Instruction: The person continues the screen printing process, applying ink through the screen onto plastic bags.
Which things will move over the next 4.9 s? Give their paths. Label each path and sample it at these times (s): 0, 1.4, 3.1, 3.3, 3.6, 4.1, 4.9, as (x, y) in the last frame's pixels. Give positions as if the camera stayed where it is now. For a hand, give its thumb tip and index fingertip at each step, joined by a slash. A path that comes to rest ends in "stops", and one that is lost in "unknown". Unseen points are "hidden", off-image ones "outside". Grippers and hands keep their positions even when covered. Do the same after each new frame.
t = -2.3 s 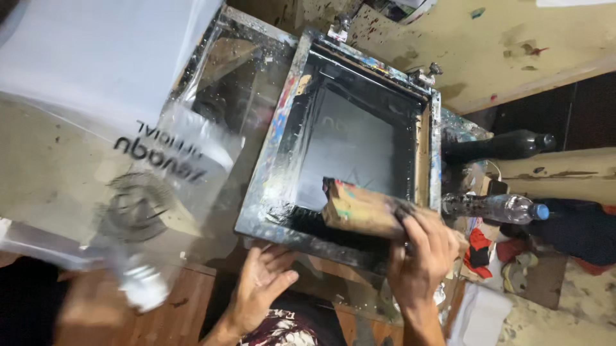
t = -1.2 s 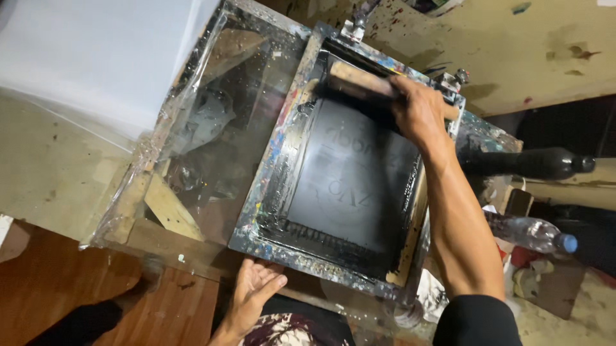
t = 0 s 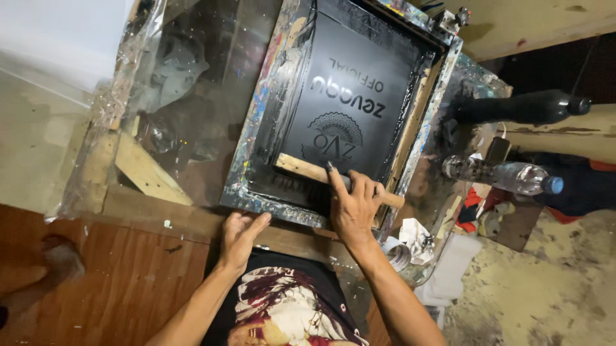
wooden squeegee: (339, 181) (465, 196) (505, 57) (487, 158) (404, 214) (401, 76) (339, 191)
paint-splattered screen printing frame: (345, 104) (385, 102) (398, 83) (382, 121) (366, 131) (345, 113) (345, 111)
clear plastic bag with logo: hidden (312, 215) (188, 122) (122, 139) (107, 166) (107, 166) hidden
left hand: (267, 224)/(257, 213) (291, 230)/(274, 205) (84, 190)/(59, 174) (2, 220)/outside (240, 257)/(218, 222) (276, 241)/(258, 232) (269, 229)/(258, 215)
right hand: (338, 198)/(333, 175) (500, 204)/(521, 212) (520, 163)/(529, 143) (500, 206)/(542, 203) (413, 225)/(437, 229) (398, 106)/(400, 67) (342, 207)/(333, 182)

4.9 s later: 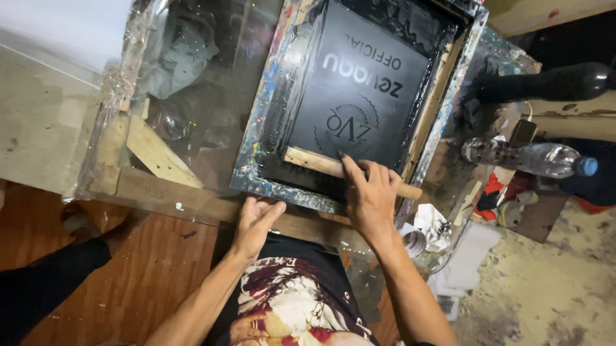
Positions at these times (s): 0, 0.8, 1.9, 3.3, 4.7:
wooden squeegee: (351, 173) (392, 28) outside (396, 185) (352, 164)
paint-splattered screen printing frame: (358, 91) (354, 97) (447, 58) (375, 94) (360, 93)
clear plastic bag with logo: hidden hidden (340, 149) (139, 118) hidden
left hand: (280, 213)/(270, 199) (280, 208)/(283, 211) (278, 181)/(268, 166) (298, 252)/(282, 216) (277, 205)/(272, 202)
right hand: (355, 190)/(345, 164) (381, 59)/(396, 13) outside (414, 215)/(427, 188) (349, 185)/(345, 155)

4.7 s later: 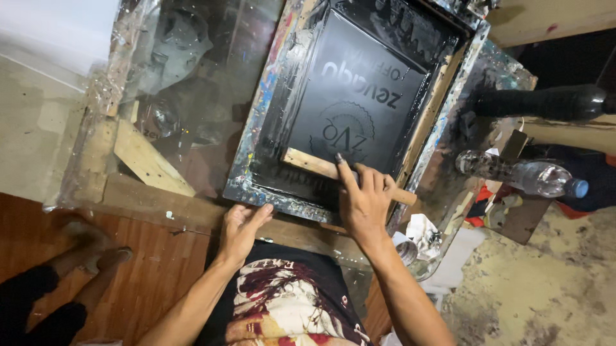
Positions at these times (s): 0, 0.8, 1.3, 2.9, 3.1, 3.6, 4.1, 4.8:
wooden squeegee: (348, 176) (410, 23) (417, 219) outside (579, 158) (422, 224) (417, 67) (354, 164)
paint-splattered screen printing frame: (358, 101) (351, 101) (381, 99) (446, 95) (436, 111) (406, 119) (354, 104) (357, 99)
clear plastic bag with logo: hidden hidden hidden (223, 139) (142, 93) (107, 111) (107, 111) hidden
left hand: (270, 213)/(265, 209) (271, 214)/(275, 218) (299, 262)/(282, 253) (124, 170)/(118, 142) outside (278, 252)/(262, 207) (282, 234)/(259, 229) (275, 224)/(264, 217)
right hand: (344, 196)/(342, 166) (390, 54)/(406, 3) (436, 238)/(449, 208) outside (615, 217)/outside (439, 251)/(442, 231) (410, 97)/(415, 53) (361, 181)/(352, 158)

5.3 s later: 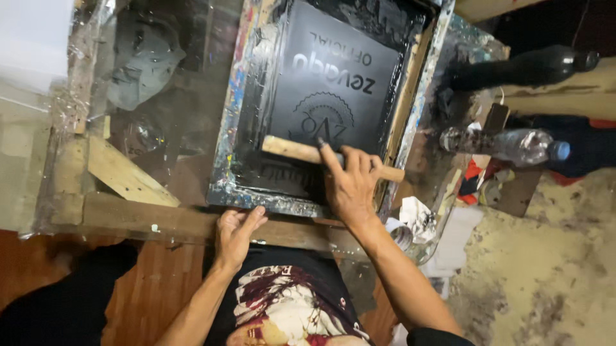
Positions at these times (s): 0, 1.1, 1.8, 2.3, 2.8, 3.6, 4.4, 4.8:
wooden squeegee: (332, 160) (450, 182) outside (612, 76) (453, 153) (347, 204) (358, 92) (328, 172)
paint-splattered screen printing frame: (332, 94) (367, 85) (406, 66) (407, 64) (366, 85) (337, 101) (330, 95) (328, 92)
clear plastic bag with logo: hidden (307, 227) (312, 150) (315, 153) (137, 119) (4, 276) hidden hidden
left hand: (262, 216)/(258, 211) (302, 261)/(298, 207) (248, 181)/(247, 176) (264, 192)/(268, 178) (42, 173)/(15, 142) (276, 249)/(257, 232) (261, 223)/(246, 227) (260, 215)/(257, 210)
right hand: (331, 176)/(325, 151) (469, 200)/(505, 194) outside outside unknown

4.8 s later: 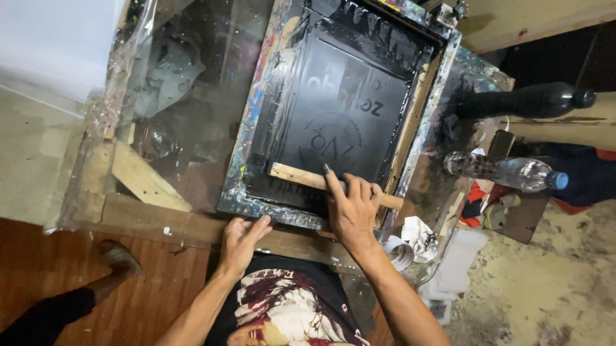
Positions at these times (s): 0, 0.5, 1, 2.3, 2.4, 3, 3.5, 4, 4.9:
wooden squeegee: (335, 186) (371, 74) (377, 155) outside outside (562, 135) (398, 212) (390, 44) (341, 184)
paint-splattered screen printing frame: (339, 111) (341, 115) (348, 115) (425, 90) (431, 89) (411, 119) (363, 117) (340, 114) (345, 113)
clear plastic bag with logo: hidden hidden hidden (329, 176) (330, 176) (158, 142) (63, 171) (63, 171) hidden
left hand: (267, 225)/(264, 219) (268, 227)/(273, 230) (284, 254)/(281, 259) (273, 208)/(260, 187) (266, 207)/(271, 197) (53, 212)/(22, 193) (290, 275)/(280, 230) (276, 246)/(258, 243) (267, 225)/(264, 222)
right hand: (332, 201)/(330, 177) (364, 97)/(371, 58) (392, 169)/(389, 146) outside outside (580, 185)/outside (413, 234)/(427, 218) (389, 76)/(388, 41) (336, 200)/(333, 177)

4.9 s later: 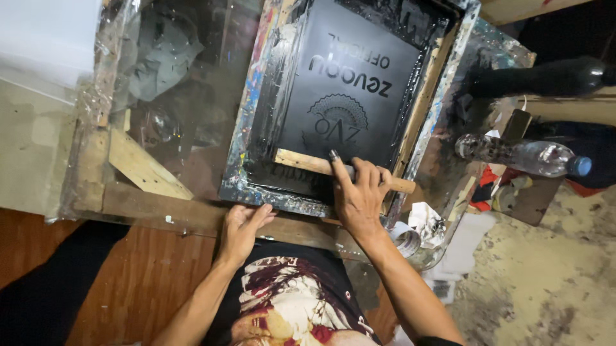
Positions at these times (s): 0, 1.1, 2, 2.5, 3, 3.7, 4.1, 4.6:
wooden squeegee: (344, 171) (400, 184) outside outside (468, 149) (361, 201) (375, 96) (386, 35)
paint-splattered screen printing frame: (348, 94) (354, 93) (428, 68) (427, 79) (385, 93) (356, 103) (347, 100) (343, 102)
clear plastic bag with logo: hidden hidden (322, 152) (325, 161) (170, 125) (24, 209) hidden hidden
left hand: (268, 213)/(266, 209) (297, 262)/(288, 245) (261, 192)/(260, 187) (267, 191)/(264, 184) (79, 211)/(54, 207) (276, 244)/(258, 224) (276, 237)/(252, 233) (272, 234)/(248, 233)
right hand: (338, 187)/(336, 164) (428, 198)/(434, 173) outside outside unknown

